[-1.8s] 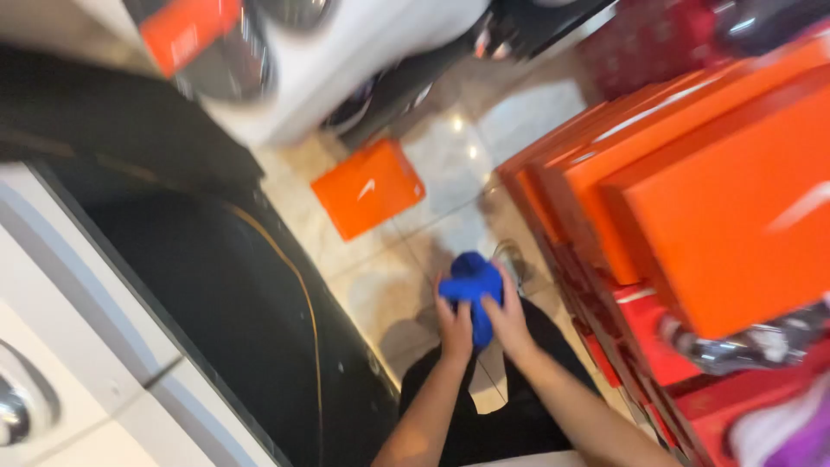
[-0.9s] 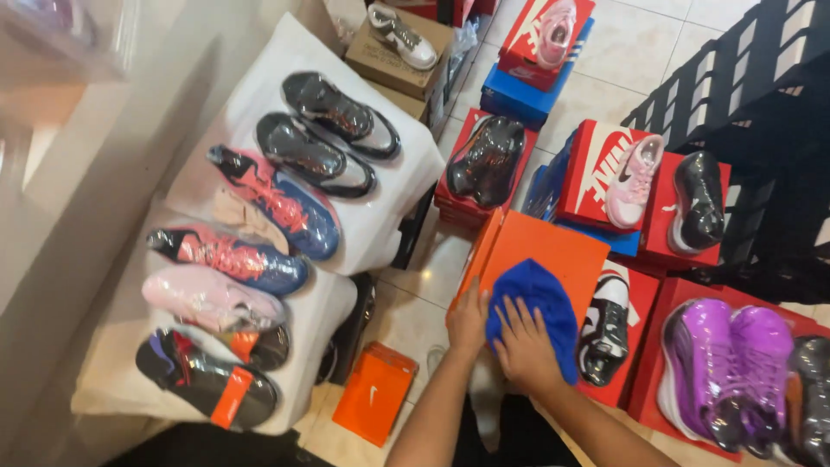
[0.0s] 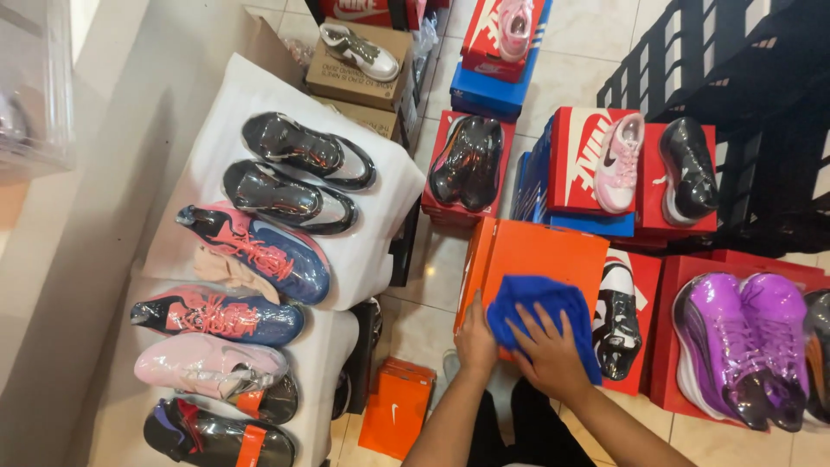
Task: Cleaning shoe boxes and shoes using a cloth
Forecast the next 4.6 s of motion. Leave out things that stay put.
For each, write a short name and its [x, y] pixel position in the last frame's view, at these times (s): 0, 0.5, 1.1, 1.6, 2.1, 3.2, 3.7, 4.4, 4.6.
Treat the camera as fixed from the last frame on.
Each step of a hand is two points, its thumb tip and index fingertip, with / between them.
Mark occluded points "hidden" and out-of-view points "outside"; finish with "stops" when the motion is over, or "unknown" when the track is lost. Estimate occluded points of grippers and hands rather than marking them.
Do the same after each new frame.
blue cloth: [545, 318] [588, 275] [549, 321] [509, 260] [489, 248] [456, 361] [530, 383] outside outside
orange Nike shoe box: [534, 283] [534, 283] [534, 283] [534, 283] [534, 283] [534, 283] [514, 295] [408, 454] [402, 451]
left hand: [491, 312]/[476, 291] [483, 303]/[469, 287] [506, 325]/[476, 293] [505, 278]/[487, 268] [469, 264]/[466, 248] [452, 342]/[462, 344] [502, 341]/[488, 346] outside outside
right hand: [514, 351]/[508, 319] [586, 261]/[591, 247] [533, 336]/[533, 307] [532, 353]/[542, 308] [522, 310]/[538, 274] [524, 329]/[543, 285] [535, 249]/[533, 224] [439, 427]/[433, 385] [417, 435]/[415, 402]

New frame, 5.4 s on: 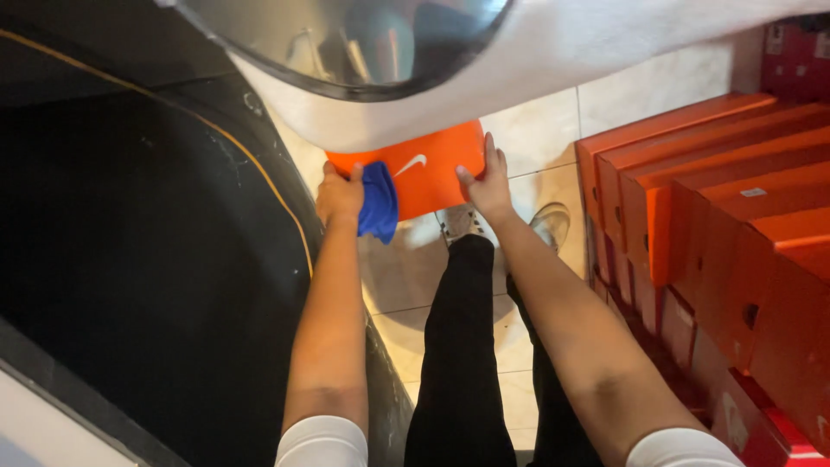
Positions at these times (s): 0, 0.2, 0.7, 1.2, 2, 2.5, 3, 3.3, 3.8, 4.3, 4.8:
blue cloth: [377, 202] [371, 201] [370, 199] [369, 228] [373, 241] outside hidden hidden hidden hidden hidden
orange Nike shoe box: [410, 169] [414, 162] [426, 154] [387, 166] hidden hidden hidden hidden hidden hidden hidden
left hand: [358, 165]/[338, 168] [351, 164]/[330, 166] [350, 164]/[331, 170] [353, 207]/[341, 193] [344, 220]/[332, 211] outside unknown
right hand: [456, 166]/[490, 134] [455, 160]/[483, 143] [452, 163]/[481, 148] [473, 162]/[499, 142] [489, 181]/[529, 146] outside unknown

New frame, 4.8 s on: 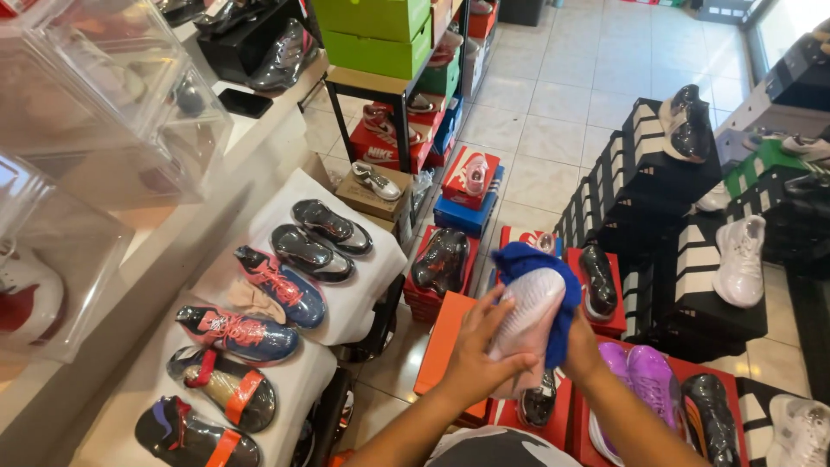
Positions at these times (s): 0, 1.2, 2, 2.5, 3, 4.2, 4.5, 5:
blue cloth: [551, 279] [583, 321] [525, 313] [486, 348] [557, 346] [577, 323] [617, 305] [498, 343]
light pink plastic-wrapped sneaker: [525, 327] [527, 323] [498, 374] [476, 283] [475, 273] [522, 305] [502, 305] [519, 301]
left hand: [536, 362]/[517, 301] [494, 305]/[508, 296] [485, 347]/[501, 313] [440, 296]/[489, 297] [444, 261]/[475, 249] [475, 308]/[510, 306] [459, 304]/[494, 306] [469, 334]/[497, 342]
right hand: [532, 337]/[532, 285] [589, 310]/[584, 295] [518, 350]/[524, 301] [480, 398]/[473, 366] [544, 390]/[557, 344] [560, 319]/[566, 315] [606, 319]/[651, 290] [481, 360]/[474, 319]

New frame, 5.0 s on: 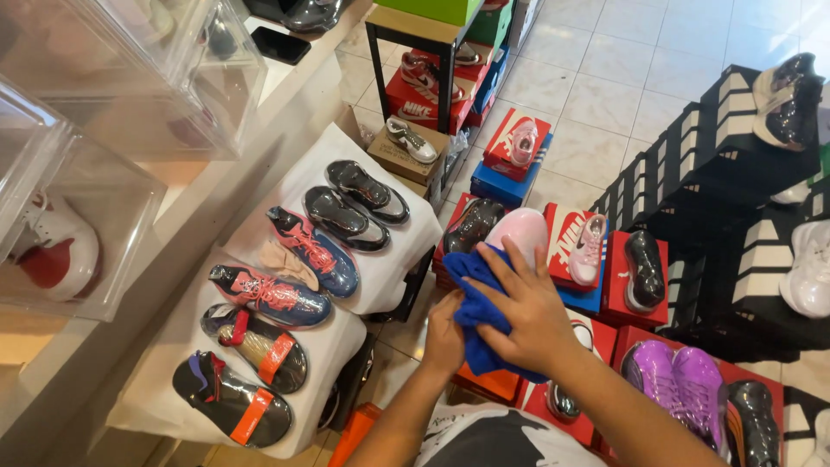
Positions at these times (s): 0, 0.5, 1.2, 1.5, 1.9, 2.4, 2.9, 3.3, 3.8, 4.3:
blue cloth: [488, 301] [541, 344] [413, 389] [363, 445] [359, 461] [374, 466] [436, 458] outside outside outside
light pink plastic-wrapped sneaker: [514, 259] [495, 367] [386, 404] outside outside stops
pair of purple sneakers: [677, 392] [677, 392] [677, 392] [677, 392] [677, 392] [677, 392] [677, 392] [677, 392] outside outside
left hand: [460, 294]/[489, 301] [469, 366]/[482, 353] [329, 447]/[334, 435] outside outside outside [440, 462]/[429, 436] [619, 443]/[625, 415] [707, 458]/[673, 425] [686, 463]/[665, 414]
right hand: [471, 319]/[462, 277] [529, 317]/[537, 290] [401, 376]/[402, 353] [355, 447]/[356, 423] [355, 462]/[351, 445] outside/[372, 447] outside outside outside outside

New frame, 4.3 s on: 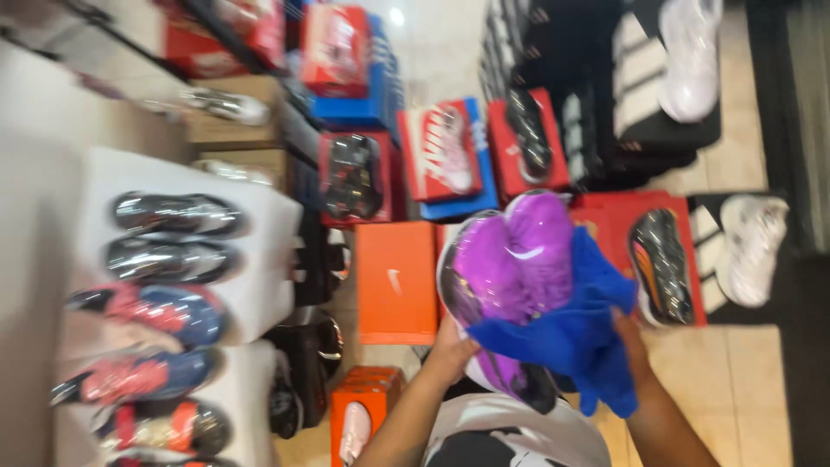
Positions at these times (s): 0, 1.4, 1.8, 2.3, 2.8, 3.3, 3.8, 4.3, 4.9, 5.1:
blue cloth: [577, 335] outside outside outside [349, 403] [532, 355] [461, 300] [439, 292] [424, 246] [404, 269]
pair of purple sneakers: [508, 279] [178, 389] [184, 396] [166, 405] [149, 372] stops
left hand: [488, 346]/[477, 295] outside outside outside [235, 416]/[227, 401] [399, 337]/[376, 323] [392, 318]/[391, 314] [406, 315]/[399, 304] [415, 325]/[422, 308] [425, 326]/[425, 313]
right hand: [612, 308]/[592, 296] outside/[119, 463] outside outside [354, 380]/[352, 344] [544, 333]/[556, 304] [454, 301]/[463, 266] [429, 317]/[417, 292] [417, 263]/[407, 242] [396, 298]/[382, 289]

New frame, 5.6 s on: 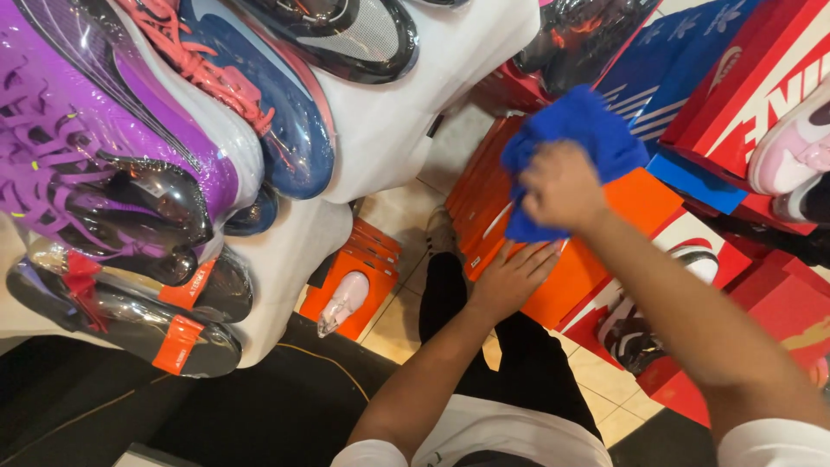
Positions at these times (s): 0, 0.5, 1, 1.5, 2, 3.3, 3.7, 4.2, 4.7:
blue cloth: [571, 149] [611, 161] [592, 233] [559, 253] [433, 277] [514, 190] [471, 254] [627, 381] [570, 282]
orange Nike shoe box: [590, 240] [590, 240] [590, 240] [590, 240] [590, 240] [590, 240] [590, 240] [675, 292] [676, 309]
left hand: [548, 270]/[560, 251] [549, 270]/[556, 247] [528, 263]/[534, 239] [526, 261]/[530, 238] [526, 266]/[533, 237] [533, 168]/[515, 156] [478, 241]/[469, 228] [602, 401]/[615, 367] [559, 306]/[546, 269]
right hand: [525, 195]/[528, 184] [591, 140]/[597, 134] [616, 225]/[622, 221] [562, 249]/[585, 241] [514, 275]/[495, 263] [551, 231]/[591, 200] [550, 232]/[593, 200] [808, 377]/[738, 281] [723, 354]/[743, 301]

